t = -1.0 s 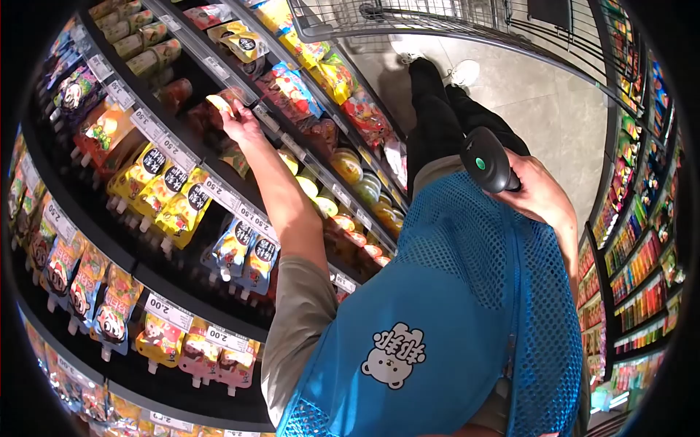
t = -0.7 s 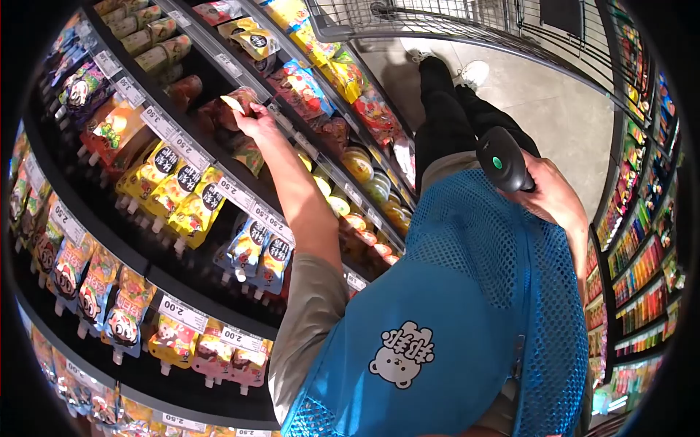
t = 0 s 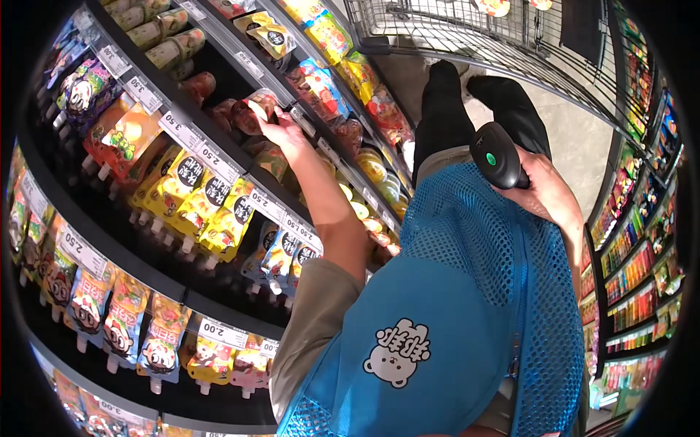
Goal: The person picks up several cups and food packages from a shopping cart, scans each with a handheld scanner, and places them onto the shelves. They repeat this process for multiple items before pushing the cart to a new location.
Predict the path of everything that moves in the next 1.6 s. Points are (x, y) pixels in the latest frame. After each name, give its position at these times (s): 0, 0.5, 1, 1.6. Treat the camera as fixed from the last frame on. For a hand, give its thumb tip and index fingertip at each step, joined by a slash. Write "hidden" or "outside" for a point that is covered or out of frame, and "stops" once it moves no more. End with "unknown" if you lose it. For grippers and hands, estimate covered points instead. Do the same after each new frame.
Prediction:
black handheld barcode scanner: (497, 156) (523, 128) (556, 118) (560, 101)
left hand: (251, 114)/(262, 103) (249, 112)/(256, 104) (247, 117)/(255, 108) (322, 100)/(292, 128)
right hand: (500, 187)/(494, 150) (532, 154)/(520, 120) (567, 138)/(553, 106) (566, 128)/(558, 111)

